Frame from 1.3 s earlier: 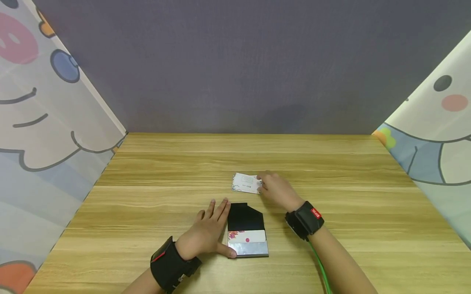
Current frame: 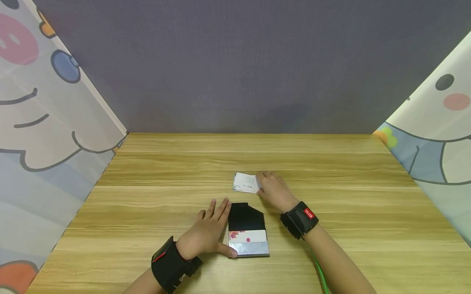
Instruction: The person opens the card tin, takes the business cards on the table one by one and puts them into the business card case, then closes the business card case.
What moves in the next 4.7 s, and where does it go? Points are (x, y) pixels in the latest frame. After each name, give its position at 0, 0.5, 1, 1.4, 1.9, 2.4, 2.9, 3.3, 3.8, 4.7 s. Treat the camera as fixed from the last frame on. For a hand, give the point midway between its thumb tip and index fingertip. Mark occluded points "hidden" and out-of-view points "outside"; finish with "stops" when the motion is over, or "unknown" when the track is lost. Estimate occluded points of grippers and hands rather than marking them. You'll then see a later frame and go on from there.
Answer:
white business card with leaf pattern: (248, 182) (248, 182) (248, 182) (248, 182) (249, 185) (248, 187) (246, 199) (247, 203) (247, 213) (247, 225)
right hand: (257, 187) (257, 187) (258, 186) (258, 185) (259, 182) (259, 184) (257, 196) (258, 198) (257, 209) (255, 222)

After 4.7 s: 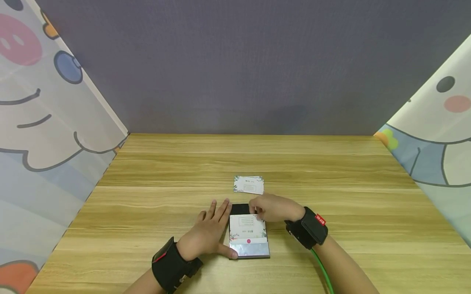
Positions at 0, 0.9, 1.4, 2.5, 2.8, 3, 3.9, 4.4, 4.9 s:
white business card with leaf pattern: (247, 226) (248, 235) stops
right hand: (256, 222) (250, 236) (251, 239) (249, 210) (256, 195) (258, 189) stops

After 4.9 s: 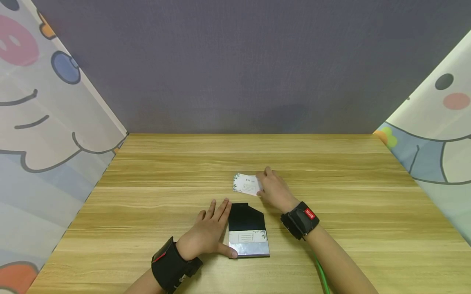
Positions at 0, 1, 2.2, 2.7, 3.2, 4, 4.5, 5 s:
white business card with leaf pattern: (248, 185) (249, 189) (247, 219) (247, 228) (247, 233) stops
right hand: (257, 188) (261, 187) (258, 213) (258, 221) (255, 230) (251, 232) (251, 236) (246, 230)

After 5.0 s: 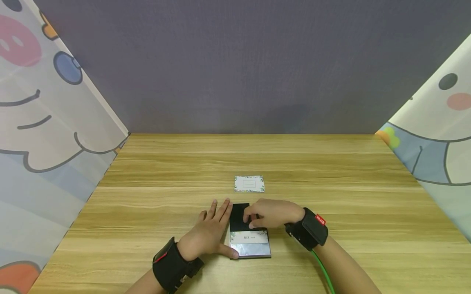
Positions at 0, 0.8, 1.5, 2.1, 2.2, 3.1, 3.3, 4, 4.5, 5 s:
white business card with leafy border: (249, 184) (249, 184) (249, 184) (249, 184) (249, 184) (249, 184) (250, 185) (250, 188) (248, 196) (247, 204)
right hand: (247, 230) (254, 194) (258, 185) (257, 187) (257, 187) (258, 187) (259, 187) (262, 186) (259, 191) (257, 198)

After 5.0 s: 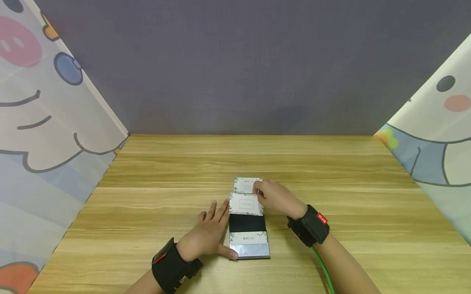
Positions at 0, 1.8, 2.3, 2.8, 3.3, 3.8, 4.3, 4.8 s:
white business card with leafy border: (247, 204) (247, 232) (247, 233) (247, 233) (248, 236) stops
right hand: (257, 199) (251, 227) (250, 230) (252, 227) (254, 233) (251, 238) (248, 214) (257, 191)

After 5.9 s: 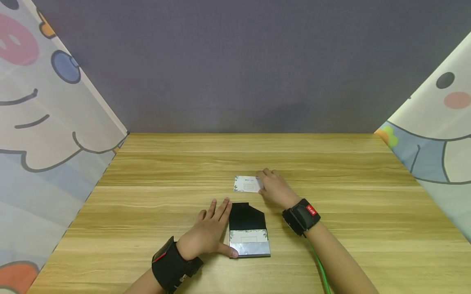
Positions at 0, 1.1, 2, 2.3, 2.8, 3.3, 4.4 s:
white business card with leaf pattern: (249, 184) (251, 185) (248, 205) (248, 212) (248, 223) (247, 230) (248, 237)
right hand: (258, 186) (260, 181) (260, 199) (261, 207) (259, 216) (252, 228) (250, 237)

